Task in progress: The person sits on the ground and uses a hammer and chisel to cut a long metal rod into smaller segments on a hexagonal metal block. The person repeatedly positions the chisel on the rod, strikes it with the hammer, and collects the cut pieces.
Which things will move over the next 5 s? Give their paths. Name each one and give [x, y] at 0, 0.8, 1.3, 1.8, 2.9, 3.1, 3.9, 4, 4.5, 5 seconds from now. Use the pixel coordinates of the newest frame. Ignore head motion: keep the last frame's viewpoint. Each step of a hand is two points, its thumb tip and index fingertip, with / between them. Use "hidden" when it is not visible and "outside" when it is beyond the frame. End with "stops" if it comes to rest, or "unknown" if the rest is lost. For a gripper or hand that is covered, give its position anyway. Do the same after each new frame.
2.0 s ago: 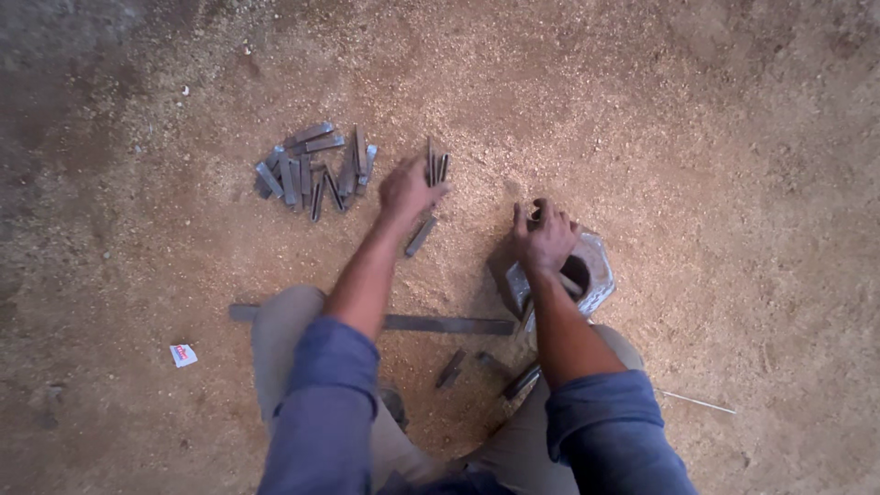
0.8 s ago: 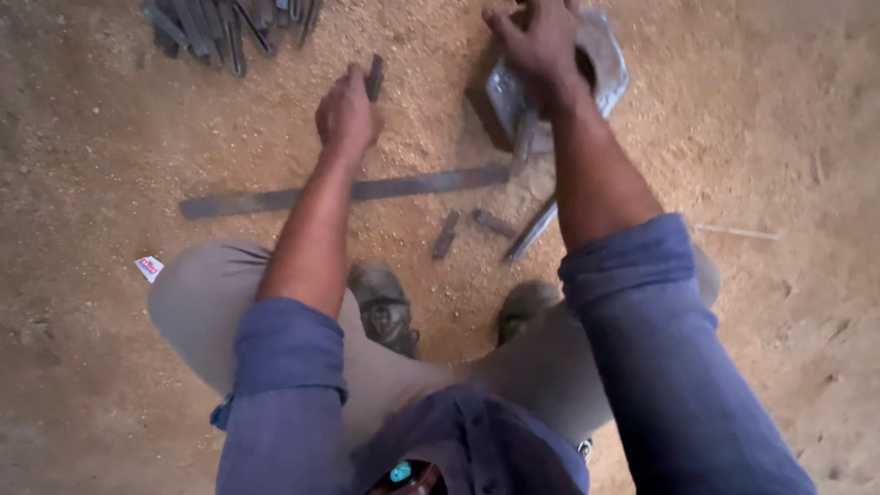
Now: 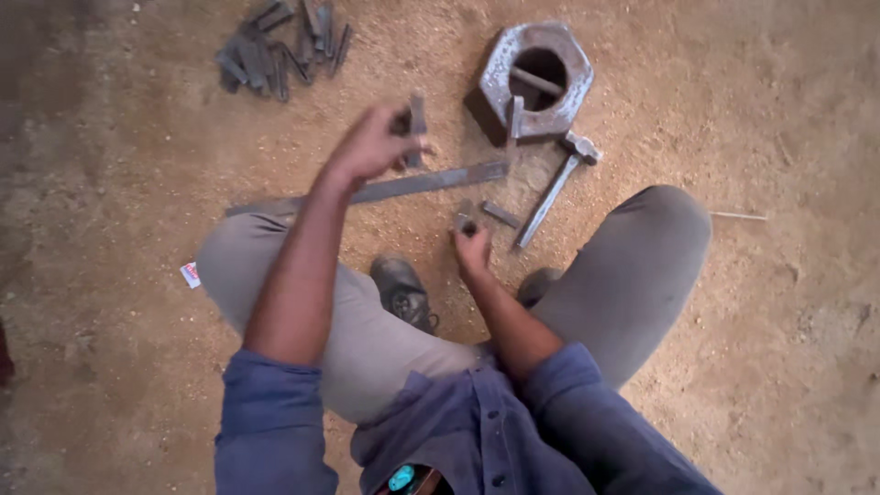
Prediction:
long flat metal bar: [371, 191] [371, 191] [371, 191] [371, 191] [371, 191] [371, 191] [371, 191] [371, 191] [371, 191] [350, 181]
U-shaped metal piece: [415, 129] [455, 175] [436, 172] [423, 182] [429, 178] [426, 172] [412, 162] [408, 158] [261, 53] hidden
U-shaped metal piece: [465, 220] [461, 178] [434, 177] [429, 184] [436, 178] [443, 188] [446, 187] [446, 187] [446, 187] [453, 180]
left hand: [424, 142]/[421, 125] [458, 182]/[455, 151] [436, 178]/[437, 153] [435, 182]/[433, 158] [436, 181]/[435, 157] [433, 178]/[434, 162] [415, 161]/[418, 146] [412, 158]/[414, 142] [316, 74]/[269, 60] [393, 177]/[396, 157]
right hand: [449, 224]/[458, 224] [470, 223]/[495, 194] outside/[389, 469] [469, 473]/[397, 450] [481, 163]/[461, 166] [475, 165]/[446, 171] [455, 195]/[461, 184] [455, 196]/[460, 186] [451, 197]/[452, 188] [446, 201]/[446, 185]

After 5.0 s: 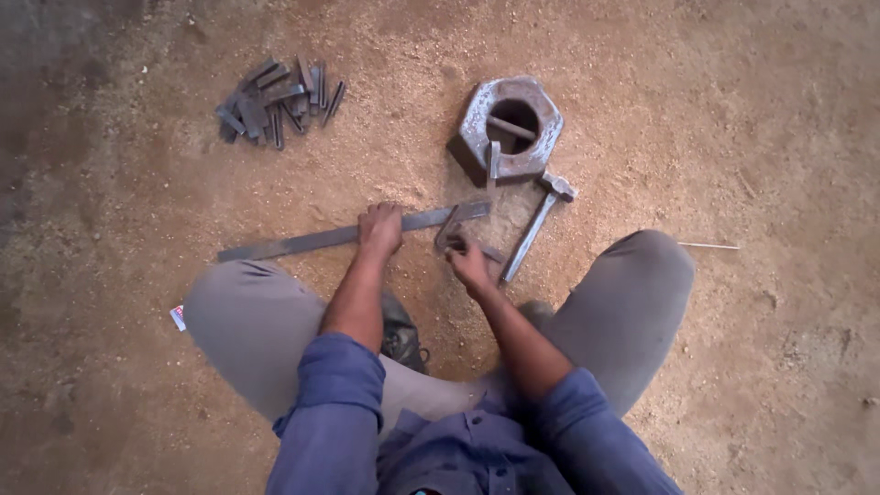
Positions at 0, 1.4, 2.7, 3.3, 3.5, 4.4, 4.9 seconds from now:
long flat metal bar: [355, 234] [412, 240] [326, 207] [327, 208] [329, 209] [347, 215] [348, 212]
folded metal strip: [494, 166] [494, 166] [512, 157] [500, 148] [498, 147] [494, 139] [495, 138]
left hand: [394, 230]/[396, 212] [447, 227]/[429, 222] [402, 182]/[373, 172] [408, 192]/[385, 183] [411, 188]/[387, 180] [415, 184]/[388, 181] [414, 181]/[387, 188]
right hand: [444, 250]/[444, 236] [422, 274]/[425, 268] [494, 170]/[512, 159] [490, 160]/[502, 144] [491, 158]/[498, 139] stops

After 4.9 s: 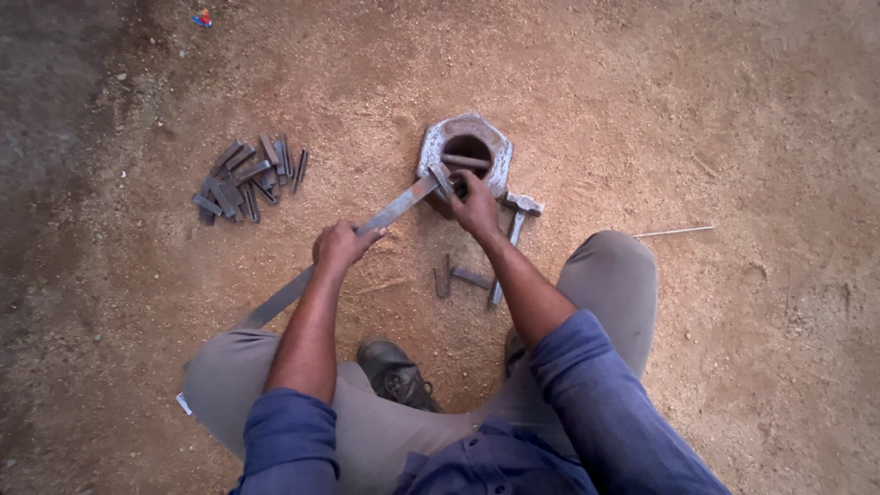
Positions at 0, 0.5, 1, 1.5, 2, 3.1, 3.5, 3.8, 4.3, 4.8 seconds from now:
metal-handled hammer: [514, 237] [514, 237] [514, 237] [512, 240] [510, 237] [460, 215] [461, 220] [460, 220] [461, 218] [470, 217]
right hand: [449, 197]/[453, 179] [448, 189]/[454, 183] [449, 181]/[458, 176] [506, 237]/[524, 242] [489, 238]/[491, 246] [460, 244]/[470, 223] [457, 247]/[467, 226] [457, 248]/[466, 226] [454, 248]/[463, 244] [460, 242]/[474, 252]

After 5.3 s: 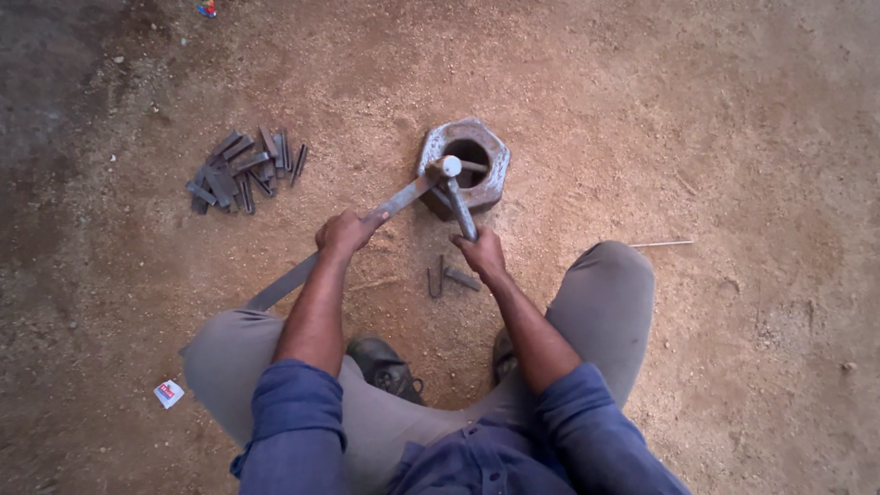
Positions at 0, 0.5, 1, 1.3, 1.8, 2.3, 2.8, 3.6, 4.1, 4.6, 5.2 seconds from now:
long flat metal bar: [311, 265] [313, 265] [313, 264] [314, 263] [315, 266] [317, 266] [316, 264] [352, 221] stops
folded metal strip: [439, 194] [440, 191] [439, 191] [439, 189] [439, 188] [442, 193] [438, 191] hidden hidden [441, 172] [443, 168]
left hand: [388, 216]/[361, 234] [387, 215]/[363, 241] [389, 214]/[363, 241] [388, 213]/[361, 237] [390, 213]/[367, 242] [392, 214]/[364, 237] [389, 215]/[361, 233] [387, 201]/[355, 234] [400, 201]/[365, 231] [404, 201]/[368, 230] [393, 199]/[364, 230]

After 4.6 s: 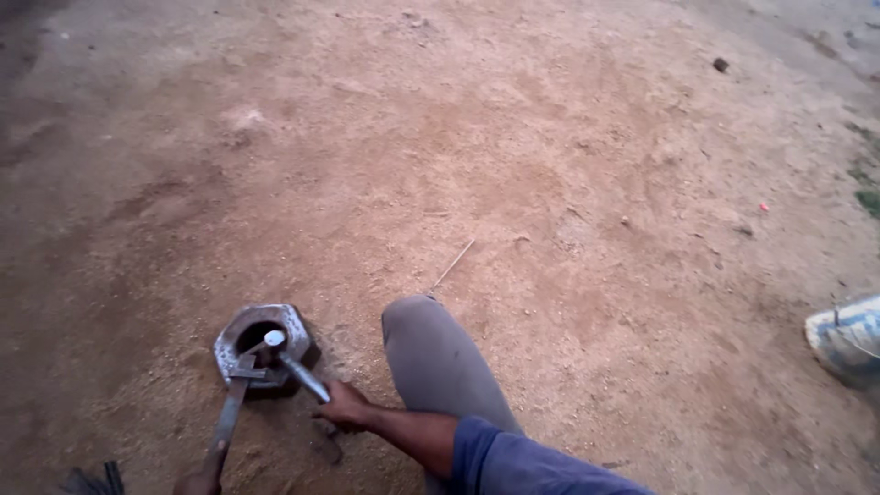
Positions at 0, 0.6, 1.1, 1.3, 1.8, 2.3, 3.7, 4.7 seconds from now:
long flat metal bar: [209, 479] [201, 484] [197, 485] [194, 489] outside outside stops
left hand: [233, 426]/[224, 480] [222, 435]/[218, 486] [220, 433]/[218, 483] [219, 435]/[211, 477] [219, 436]/[208, 474] stops
right hand: [310, 414]/[320, 394] [314, 411]/[320, 397] [314, 409]/[323, 398] [319, 405]/[332, 391] [313, 411]/[331, 415] [313, 410]/[334, 412] [315, 405]/[333, 403] [309, 405]/[321, 399]

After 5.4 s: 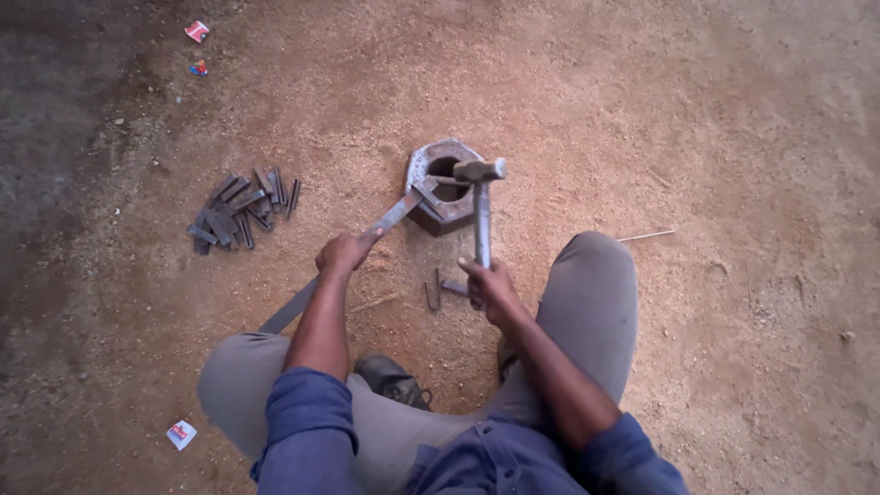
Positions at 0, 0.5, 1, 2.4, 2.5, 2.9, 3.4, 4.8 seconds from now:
long flat metal bar: [318, 283] [320, 282] [345, 274] [335, 281] [335, 281] [338, 277] [339, 275] [338, 269]
metal-handled hammer: [483, 224] [498, 237] [494, 240] [467, 243] [468, 243] [460, 229] [465, 225] [467, 221]
folded metal strip: [428, 197] [427, 192] [411, 173] [425, 185] [426, 184] [422, 178] stops
left hand: [381, 231]/[354, 251] [383, 231]/[360, 249] [367, 224]/[373, 263] stops
right hand: [462, 263]/[472, 270] [474, 272]/[487, 282] [469, 274]/[482, 284] [455, 275]/[468, 280] [455, 275]/[466, 281] [449, 263]/[458, 270] [450, 260]/[459, 264] [451, 256]/[458, 259]

